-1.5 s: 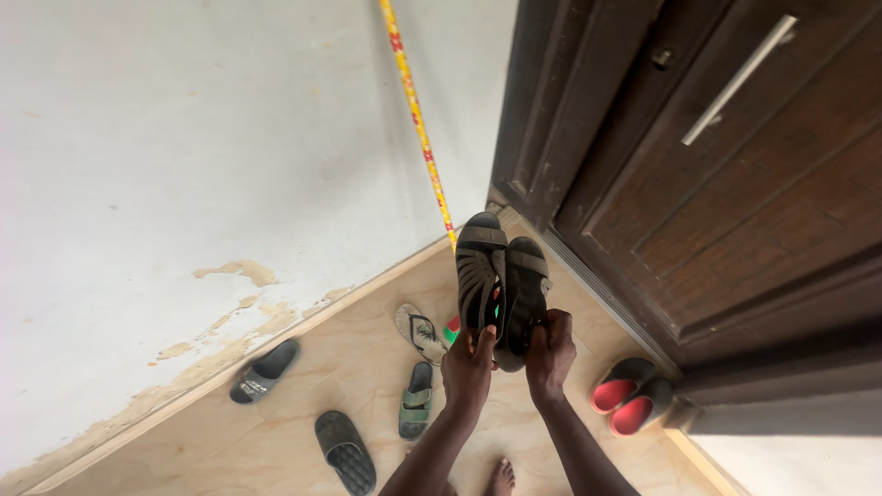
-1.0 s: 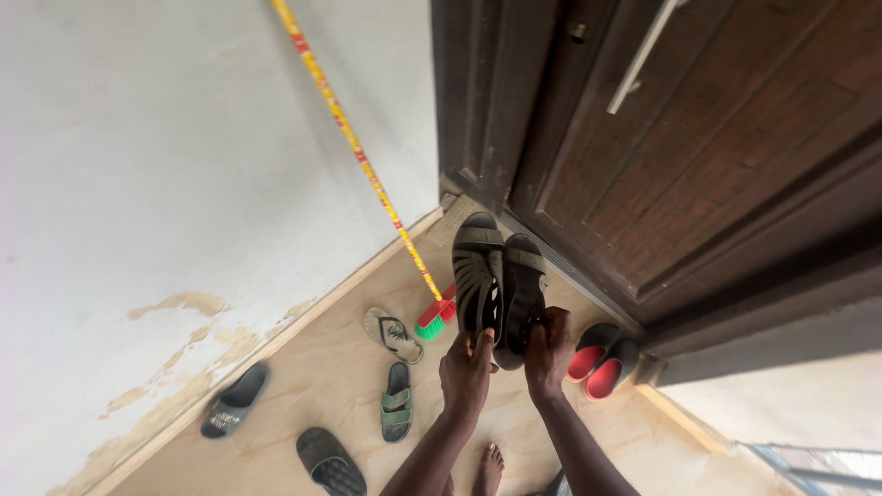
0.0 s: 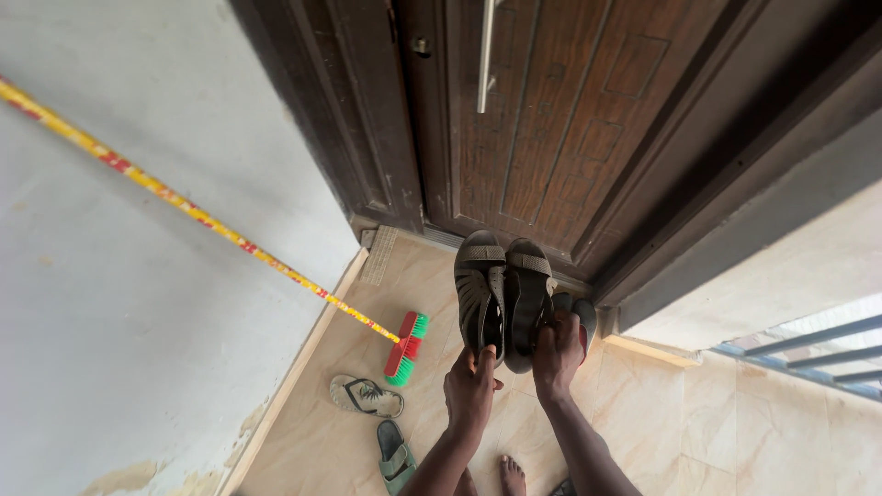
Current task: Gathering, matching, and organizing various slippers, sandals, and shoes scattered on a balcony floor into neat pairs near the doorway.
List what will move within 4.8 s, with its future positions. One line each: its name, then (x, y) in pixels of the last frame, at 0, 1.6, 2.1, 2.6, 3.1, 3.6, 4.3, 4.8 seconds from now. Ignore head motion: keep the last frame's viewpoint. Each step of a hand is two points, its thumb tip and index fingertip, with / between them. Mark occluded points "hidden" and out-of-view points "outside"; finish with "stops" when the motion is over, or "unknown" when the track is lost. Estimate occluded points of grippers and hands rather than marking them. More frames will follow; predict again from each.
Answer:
dark sandal with grey straps: (480, 293) (515, 172) (497, 224) (500, 222) (501, 227) stops
dark sandal with grey straps: (526, 302) (545, 183) (524, 231) (525, 230) (526, 235) stops
left hand: (491, 346)/(492, 354) (509, 212)/(510, 214) (495, 259)/(495, 259) (498, 255)/(499, 256) (499, 259)/(500, 261) stops
right hand: (551, 330)/(553, 318) (555, 207)/(556, 200) (532, 253)/(531, 246) stops

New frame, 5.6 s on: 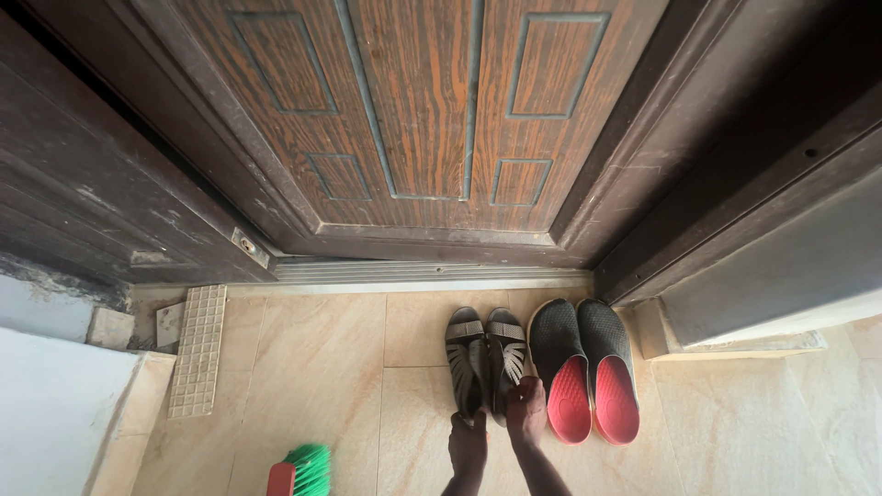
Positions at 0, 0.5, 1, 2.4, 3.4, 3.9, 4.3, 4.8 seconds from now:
dark sandal with grey straps: (466, 362) (461, 364) (458, 352) outside stops
dark sandal with grey straps: (506, 362) (499, 360) (498, 349) outside stops
left hand: (481, 408)/(468, 418) (473, 411)/(463, 415) (481, 379)/(470, 374) (484, 494)/(450, 447) outside/(412, 432) (373, 425)/(320, 356) (303, 394)/(244, 333) outside
right hand: (513, 385)/(523, 382) (496, 380)/(510, 375) (494, 366)/(505, 367) outside/(504, 467) outside/(480, 450) (367, 416)/(385, 370) (287, 366)/(308, 332) (5, 483)/(64, 432)

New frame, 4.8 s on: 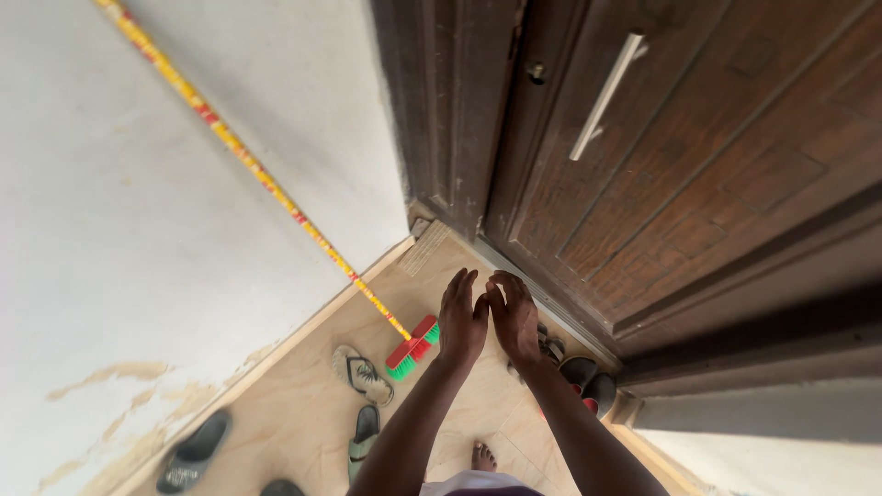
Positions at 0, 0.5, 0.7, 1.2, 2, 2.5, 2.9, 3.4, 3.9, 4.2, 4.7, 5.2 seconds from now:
left hand: (484, 298)/(473, 272) (393, 286)/(380, 264) (366, 292)/(353, 271) (314, 322)/(295, 304) (210, 412)/(186, 397) (164, 441)/(135, 430) (104, 489)/(58, 489) outside outside outside outside outside
right hand: (491, 286)/(495, 279) (398, 272)/(400, 264) (372, 279)/(374, 270) (317, 307)/(319, 300) (212, 393)/(214, 383) (162, 422)/(165, 412) (98, 471)/(102, 459) outside outside outside outside outside

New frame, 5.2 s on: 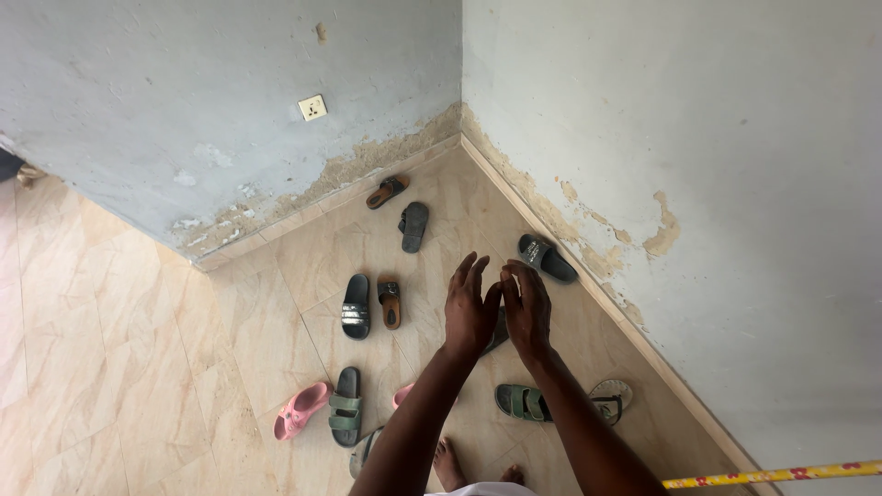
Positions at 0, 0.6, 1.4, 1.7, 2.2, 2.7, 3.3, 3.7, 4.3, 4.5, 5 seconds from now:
left hand: (498, 288)/(484, 258) (491, 273)/(483, 245) (561, 237)/(553, 212) (602, 223)/(595, 201) (623, 200)/(618, 177) (557, 180)/(556, 162) (548, 190)/(547, 177) (542, 206)/(541, 196) (529, 216)/(528, 206) (526, 217)/(524, 208) (528, 224)/(524, 214)
right hand: (506, 274)/(506, 268) (500, 261)/(503, 255) (569, 227)/(566, 222) (611, 216)/(610, 211) (633, 191)/(633, 187) (570, 172)/(571, 171) (557, 189)/(554, 193) (551, 205)/(549, 209) (538, 218)/(538, 218) (534, 221)/(535, 222) (534, 228)/(535, 228)

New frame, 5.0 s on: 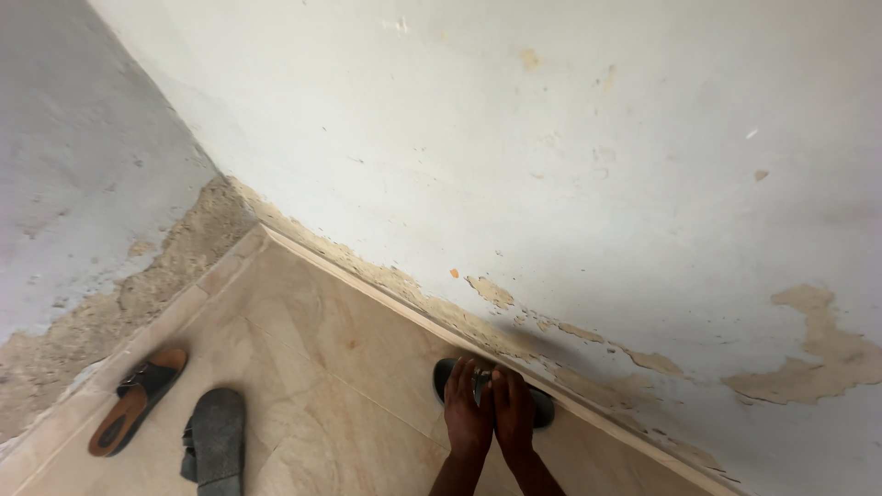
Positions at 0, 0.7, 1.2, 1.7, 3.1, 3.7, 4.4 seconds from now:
black slide with white lettering: (493, 391) (493, 391) (493, 391) (503, 392) (513, 416) (667, 436) hidden
left hand: (487, 384)/(471, 361) (488, 387)/(475, 365) (485, 394)/(474, 377) (485, 404)/(477, 387) (500, 420)/(484, 392) (628, 442)/(590, 379) outside
right hand: (497, 379)/(497, 371) (493, 384)/(498, 376) (491, 388)/(492, 386) (490, 395)/(487, 395) (507, 403)/(497, 398) (629, 405)/(593, 394) outside

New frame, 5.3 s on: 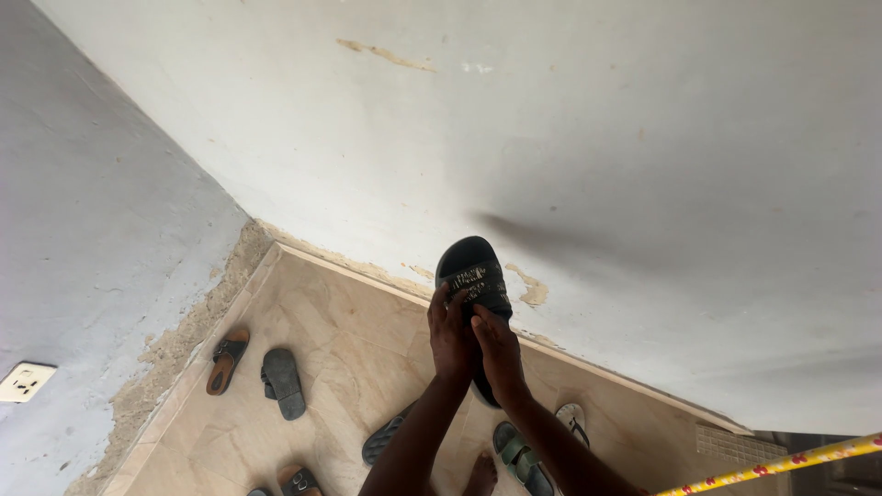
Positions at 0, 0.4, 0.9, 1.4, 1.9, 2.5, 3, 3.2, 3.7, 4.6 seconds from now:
black slide with white lettering: (478, 318) (500, 337) (522, 350) (560, 360) (603, 373) (681, 447) outside outside outside outside
left hand: (474, 316)/(461, 289) (488, 317)/(483, 296) (514, 331)/(504, 306) (548, 336)/(548, 313) (590, 348)/(599, 324) (677, 408)/(705, 397) outside outside outside outside
right hand: (478, 318)/(478, 307) (492, 326)/(494, 308) (536, 349)/(550, 332) (586, 359)/(598, 345) (632, 380)/(644, 368) (715, 468)/(739, 466) outside outside outside outside

